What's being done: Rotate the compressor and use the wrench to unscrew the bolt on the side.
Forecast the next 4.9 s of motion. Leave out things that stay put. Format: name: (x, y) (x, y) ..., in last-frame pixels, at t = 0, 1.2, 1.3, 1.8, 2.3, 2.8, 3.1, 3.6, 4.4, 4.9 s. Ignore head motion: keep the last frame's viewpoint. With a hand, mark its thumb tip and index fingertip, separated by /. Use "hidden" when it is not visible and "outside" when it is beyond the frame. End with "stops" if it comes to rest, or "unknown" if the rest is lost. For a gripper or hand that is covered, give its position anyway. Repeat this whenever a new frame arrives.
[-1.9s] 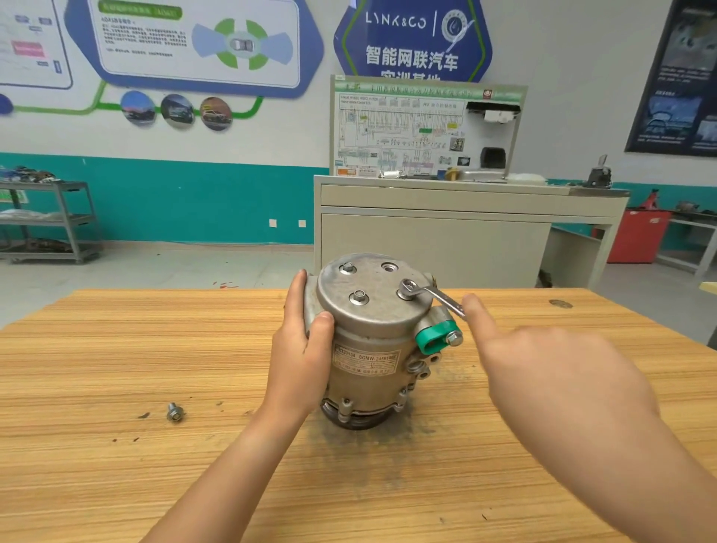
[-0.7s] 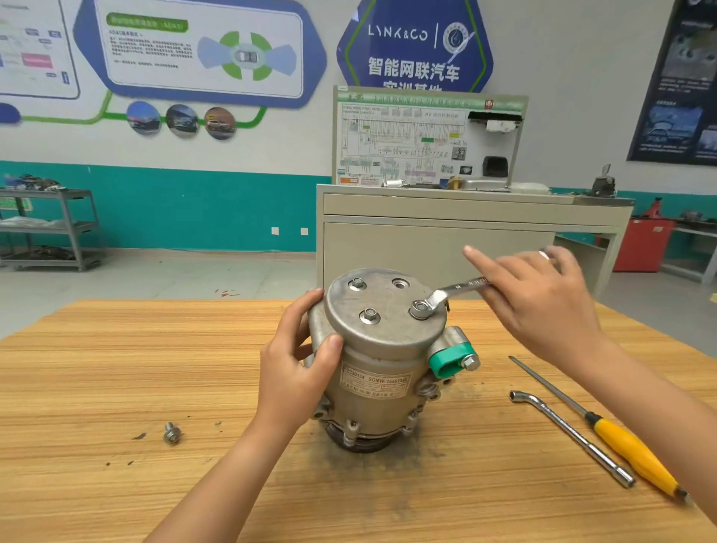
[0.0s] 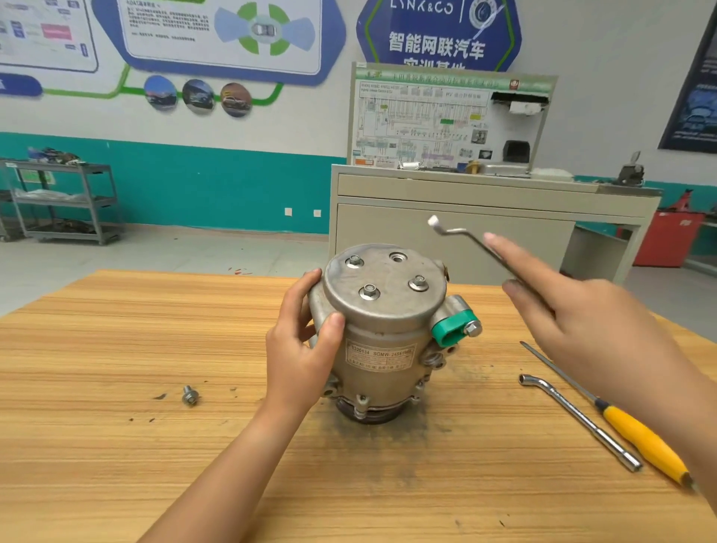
silver compressor with green cap: (379, 333) (390, 333) (388, 333) (382, 334) (382, 335) (381, 334) (377, 333) (378, 335) (394, 335) (387, 335)
offset ring wrench: (518, 274) (453, 237) (433, 236) (519, 275) (507, 318) (507, 317) (502, 312) (510, 316) (530, 300) (527, 302)
silver hex bolt: (418, 282) (433, 285) (431, 284) (422, 285) (422, 285) (422, 285) (422, 285) (422, 285) (422, 285) (433, 285)
left hand: (337, 314)/(328, 270) (349, 310)/(343, 265) (348, 311)/(343, 266) (342, 313)/(334, 268) (339, 313)/(333, 267) (339, 313)/(331, 264) (333, 316)/(325, 266) (334, 316)/(327, 268) (365, 318)/(345, 263) (346, 311)/(337, 262)
right hand: (507, 290)/(479, 224) (444, 235)/(435, 197) (423, 224)/(408, 194) (508, 280)/(471, 232) (540, 336)/(469, 250) (521, 335)/(462, 253) (516, 329)/(452, 249) (524, 328)/(452, 247) (551, 306)/(484, 248) (524, 315)/(518, 284)

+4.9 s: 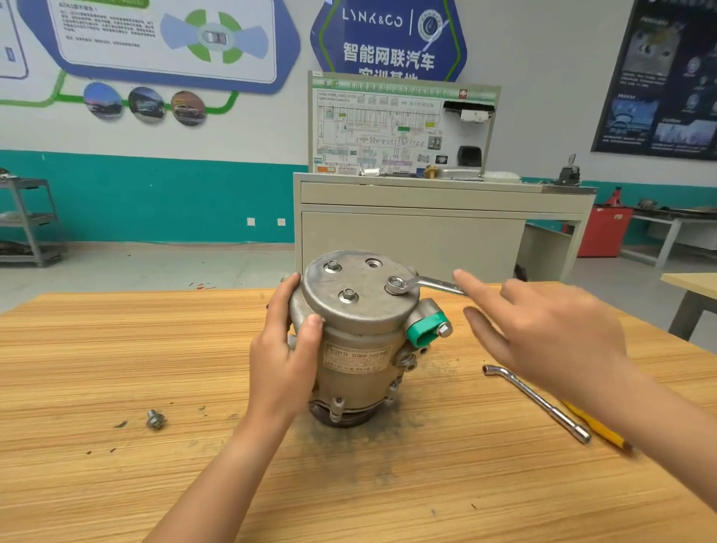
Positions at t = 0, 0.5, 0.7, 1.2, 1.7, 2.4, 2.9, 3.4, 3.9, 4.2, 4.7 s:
offset ring wrench: (482, 296) (393, 239) (460, 195) (479, 307) (472, 316) (402, 240) (473, 229) (471, 305) (476, 307) (480, 309) (484, 305)
silver hex bolt: (395, 286) (396, 288) (393, 287) (393, 287) (398, 286) (402, 287) (397, 286) (397, 286) (397, 286) (397, 286) (413, 280)
left hand: (314, 317)/(303, 270) (314, 309)/(310, 265) (308, 314)/(302, 269) (319, 315)/(305, 274) (326, 316)/(310, 271) (321, 309)/(316, 265) (309, 315)/(302, 270) (312, 316)/(305, 271) (321, 317)/(310, 271) (329, 311)/(314, 265) (354, 317)/(332, 271)
right hand: (480, 308)/(473, 280) (395, 231)/(389, 225) (437, 205)/(433, 206) (463, 302)/(439, 263) (453, 317)/(439, 307) (391, 230)/(380, 211) (459, 239)/(456, 214) (483, 302)/(437, 250) (500, 314)/(445, 253) (497, 320)/(448, 254) (490, 305)/(450, 242)

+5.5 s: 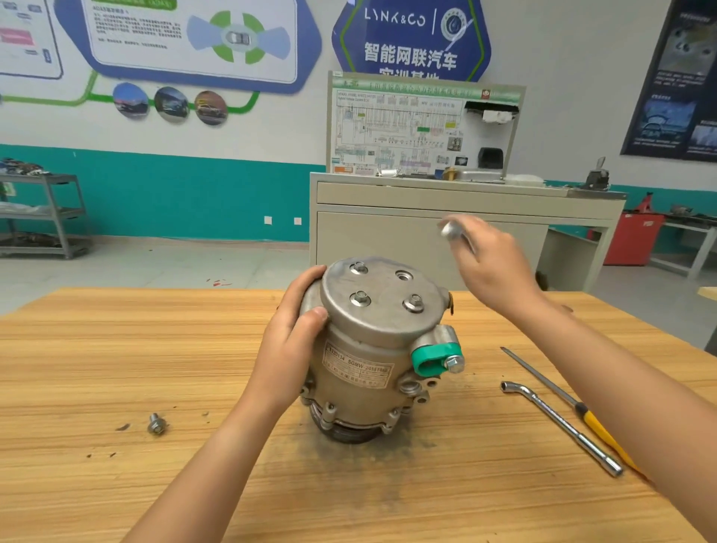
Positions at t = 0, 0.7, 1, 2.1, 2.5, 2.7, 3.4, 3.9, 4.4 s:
silver compressor with green cap: (369, 347) (357, 351) (360, 351) (354, 350) (357, 351) (355, 351) (364, 350) (366, 347) (359, 349)
offset ring wrench: (465, 241) (490, 335) (487, 343) (498, 204) (500, 340) (492, 335) (507, 324) (404, 244) (531, 215)
left hand: (322, 310)/(332, 266) (308, 317)/(306, 276) (314, 318)/(310, 274) (304, 316)/(310, 274) (309, 321)/(311, 278) (313, 318)/(309, 276) (310, 322)/(316, 278) (320, 316)/(322, 278) (301, 317)/(311, 277)
right hand: (452, 224)/(437, 218) (487, 345)/(473, 275) (520, 381)/(461, 299) (485, 250)/(460, 248) (493, 334)/(465, 290) (497, 344)/(460, 291) (524, 325)/(523, 320) (397, 238)/(383, 222) (515, 227)/(502, 215)

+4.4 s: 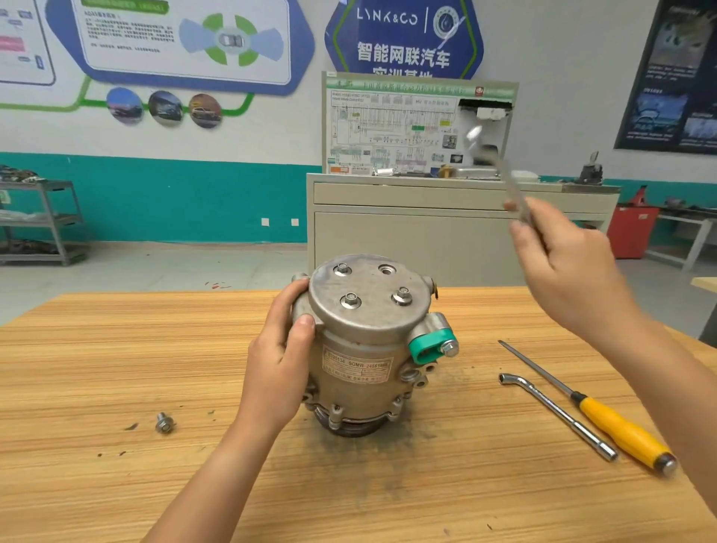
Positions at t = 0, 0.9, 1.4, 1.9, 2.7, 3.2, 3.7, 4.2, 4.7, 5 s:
offset ring wrench: (523, 210) (493, 318) (389, 241) (460, 260) (489, 321) (493, 324) (481, 267) (440, 239) (486, 278) (488, 314)
left hand: (304, 314)/(313, 275) (310, 314)/(316, 278) (309, 316)/(318, 279) (299, 318)/(306, 278) (320, 325)/(319, 281) (333, 329)/(325, 282) (324, 321)/(321, 281) (306, 319)/(311, 278) stops
right hand: (508, 222)/(496, 211) (553, 352)/(491, 290) (390, 236)/(377, 225) (456, 272)/(456, 272) (497, 358)/(454, 281) (487, 333)/(469, 294) (477, 272)/(475, 252) (444, 233)/(438, 225) (488, 292)/(458, 266) (491, 315)/(463, 266)

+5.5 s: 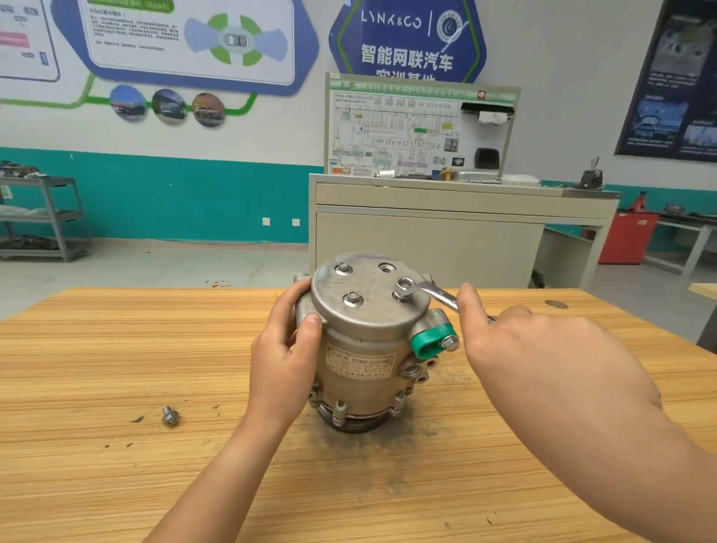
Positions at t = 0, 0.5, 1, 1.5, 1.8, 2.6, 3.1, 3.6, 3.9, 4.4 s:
silver compressor with green cap: (362, 341) (377, 339) (378, 340) (378, 337) (368, 340) stops
offset ring wrench: (486, 318) (500, 316) (503, 320) (422, 244) (501, 199) (496, 320) (502, 288) (396, 239) (415, 242) (510, 137)
silver hex bolt: (402, 292) (402, 292) (424, 286) (424, 290) (412, 290) stops
left hand: (311, 314)/(318, 277) (339, 321)/(333, 278) (347, 320)/(337, 278) (341, 315)/(338, 272) (320, 316)/(320, 275) (328, 314)/(330, 272) (323, 310)/(325, 273) (318, 311)/(324, 275) (325, 310)/(328, 272) (318, 311)/(324, 272)
right hand: (465, 317)/(450, 314) (502, 316)/(475, 298) (531, 353)/(499, 286) (414, 235)/(401, 207) (481, 195)/(467, 199) (510, 329)/(456, 259) (487, 289)/(467, 267) (393, 235)/(384, 222) (408, 230)/(404, 218) (479, 139)/(466, 143)

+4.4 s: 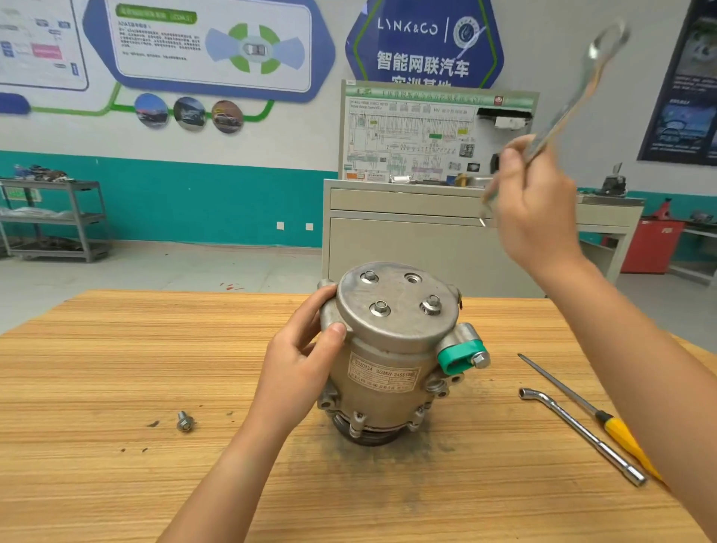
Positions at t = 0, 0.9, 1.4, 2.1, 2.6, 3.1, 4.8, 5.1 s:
offset ring wrench: (538, 146) (522, 338) (506, 277) (517, 279) (513, 329) (522, 301) (515, 331) (514, 328)
left hand: (336, 321)/(343, 282) (339, 321)/(345, 285) (342, 320)/(345, 282) (322, 310)/(338, 277) (329, 315)/(339, 277) (338, 319)/(344, 281) (318, 324)/(331, 286) (322, 326)/(331, 287)
right hand: (505, 148)/(490, 151) (554, 359)/(475, 279) (501, 273)/(500, 245) (504, 291)/(475, 244) (530, 338)/(476, 268) (524, 297)/(522, 297) (515, 344)/(460, 267) (493, 285)/(483, 334)

